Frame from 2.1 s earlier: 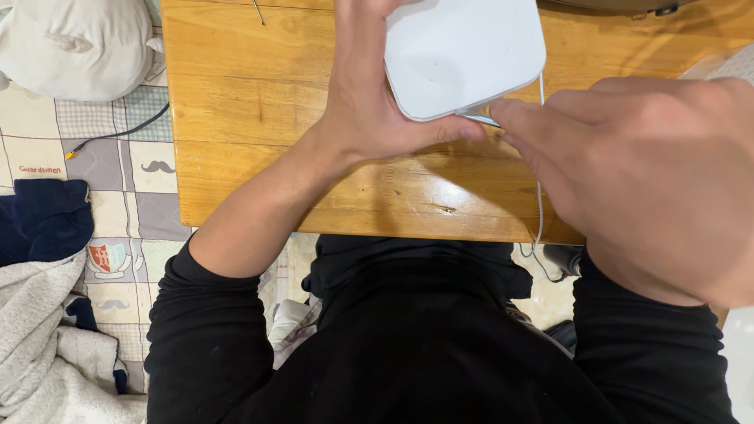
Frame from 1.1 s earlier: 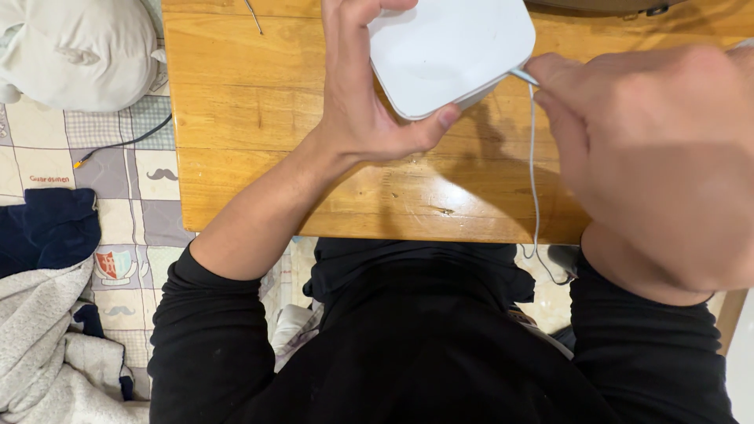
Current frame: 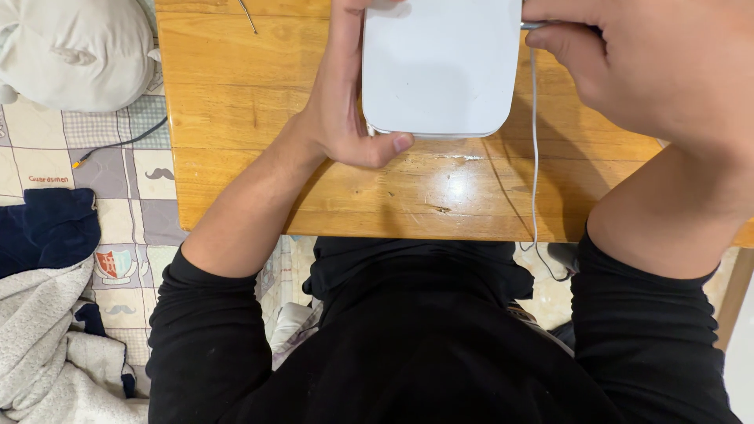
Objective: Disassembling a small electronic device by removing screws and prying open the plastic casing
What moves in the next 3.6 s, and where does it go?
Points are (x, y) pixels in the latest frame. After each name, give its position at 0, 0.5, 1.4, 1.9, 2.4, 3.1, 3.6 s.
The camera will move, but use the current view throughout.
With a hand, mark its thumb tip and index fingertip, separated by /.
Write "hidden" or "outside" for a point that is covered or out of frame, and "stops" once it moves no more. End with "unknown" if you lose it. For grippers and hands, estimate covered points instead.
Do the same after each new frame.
white plastic device housing with cord: (434, 85) (433, 90) (424, 88) (428, 90) (421, 95) (418, 89) (416, 86)
white square plastic cover: (441, 59) (435, 59) (426, 45) (440, 61) (430, 26) (416, 22) (416, 42)
black-handled flat screwdriver: (542, 26) (564, 51) (551, 38) (578, 37) (557, 53) (591, 47) (573, 56)
left hand: (407, 133)/(392, 5) (397, 127)/(393, 1) (390, 120)/(373, 3) (391, 113)/outside (348, 39)/outside (408, 85)/outside (400, 112)/outside
right hand: (542, 12)/(527, 24) (521, 61)/(532, 69) (500, 59)/(496, 81) (534, 44)/(550, 60) (504, 63)/(538, 66) (535, 53)/(547, 59) (522, 54)/(563, 84)

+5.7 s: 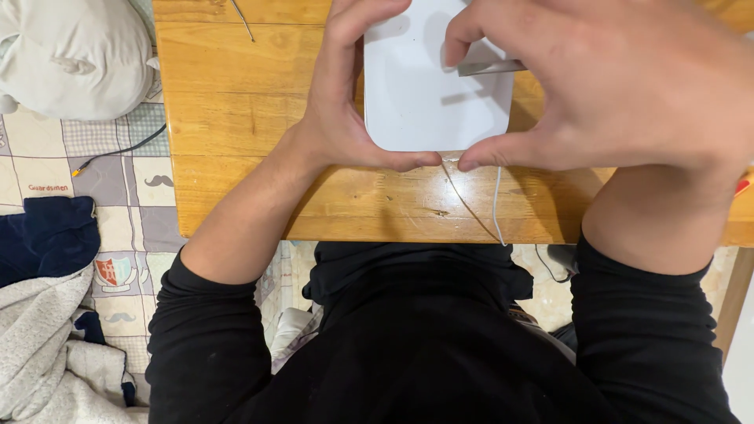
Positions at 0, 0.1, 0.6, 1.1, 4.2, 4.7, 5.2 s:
white plastic device housing with cord: (430, 88) (432, 87) (419, 81) (418, 85) (491, 187) (424, 132) (416, 129)
white square plastic cover: (438, 73) (446, 72) (438, 63) (428, 52) hidden (494, 114) (501, 92)
black-handled flat screwdriver: (509, 66) (523, 62) (540, 60) (561, 57) hidden (574, 109) (570, 82)
left hand: (440, 159)/(392, 5) (437, 161)/outside (407, 106)/outside (400, 120)/outside (452, 161)/(459, 119) (413, 49)/(401, 95) (345, 64)/(432, 19)

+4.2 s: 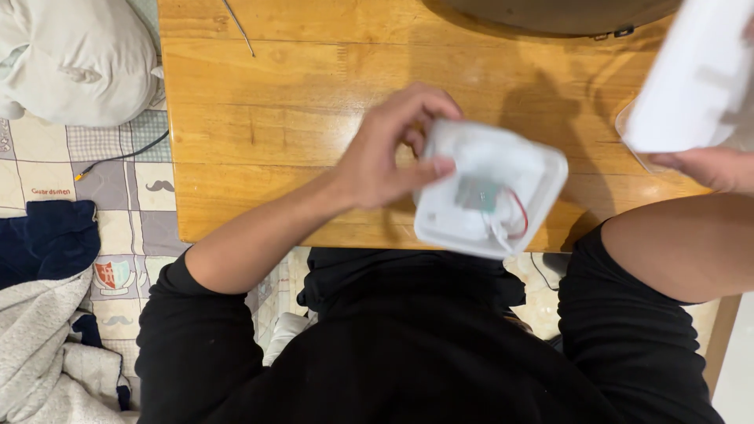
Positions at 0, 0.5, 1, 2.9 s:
white plastic device housing with cord: (489, 191) (424, 137) (416, 134) (468, 105)
white square plastic cover: hidden (491, 120) (498, 99) (616, 59)
black-handled flat screwdriver: hidden (568, 117) (564, 91) (700, 31)
left hand: (450, 165)/(458, 125) (414, 58)/(402, 102) (350, 72)/(432, 30) (418, 93)/(433, 63)

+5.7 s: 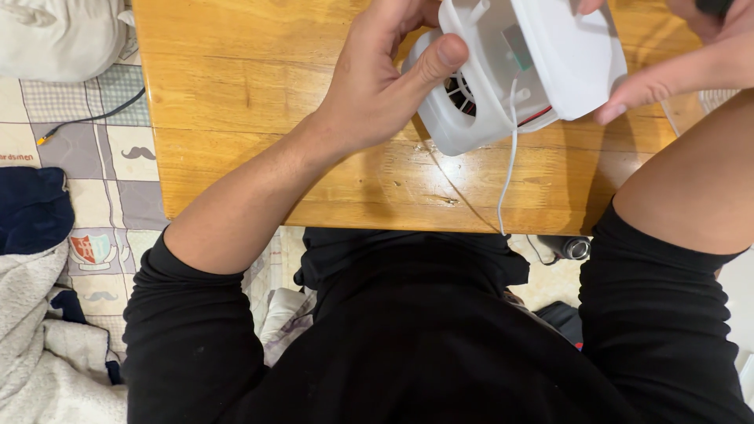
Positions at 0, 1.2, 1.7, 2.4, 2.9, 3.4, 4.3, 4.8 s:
white plastic device housing with cord: (495, 77) (494, 84) (478, 88) (481, 88) (472, 90) (477, 81) (484, 91) (488, 106)
white square plastic cover: hidden hidden hidden (523, 61) (514, 67) (495, 63) (499, 81) (497, 97)
black-handled flat screwdriver: hidden hidden hidden (645, 36) (625, 47) (613, 4) (616, 41) (568, 49)
left hand: (458, 48)/(465, 21) (467, 55)/(467, 27) (458, 54)/outside (484, 174)/(487, 26) (479, 161)/(471, 46) (470, 150)/(443, 40) (453, 176)/(454, 62) (453, 189)/(473, 91)

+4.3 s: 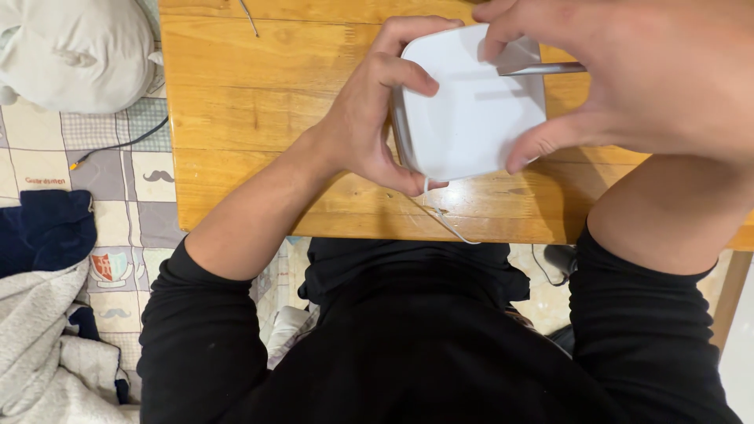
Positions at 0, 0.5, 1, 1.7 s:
white plastic device housing with cord: (459, 112) (465, 125) (478, 189) (466, 164)
white square plastic cover: (474, 104) (474, 117) (491, 184) (472, 154)
black-handled flat screwdriver: (571, 68) (534, 76) (504, 34) (375, 21)
left hand: (438, 187)/(432, 89) (439, 198)/(452, 113) (436, 252)/(472, 158) (448, 235)/(448, 117)
right hand: (510, 163)/(500, 53) (477, 144)/(476, 52) (584, 35)/(550, 84) (485, 261)/(439, 46)

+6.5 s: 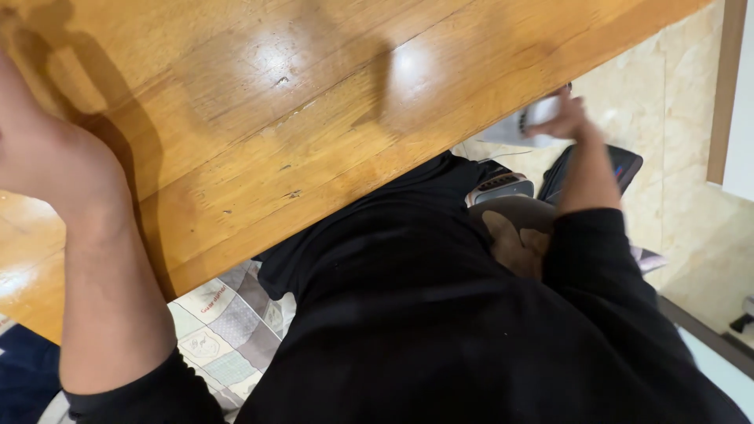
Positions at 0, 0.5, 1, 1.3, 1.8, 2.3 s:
white plastic device housing with cord: (524, 121) (469, 190) hidden hidden hidden hidden
black-handled flat screwdriver: hidden outside (4, 37) outside outside outside
left hand: (0, 49)/(9, 49) outside (12, 10)/(53, 26) outside/(63, 88) (125, 109)/(178, 151) (177, 85)/(119, 69)
right hand: (528, 135)/(560, 84) (470, 178)/(503, 164) (470, 184)/(482, 178) (497, 175)/(496, 172) (332, 67)/(299, 35) outside

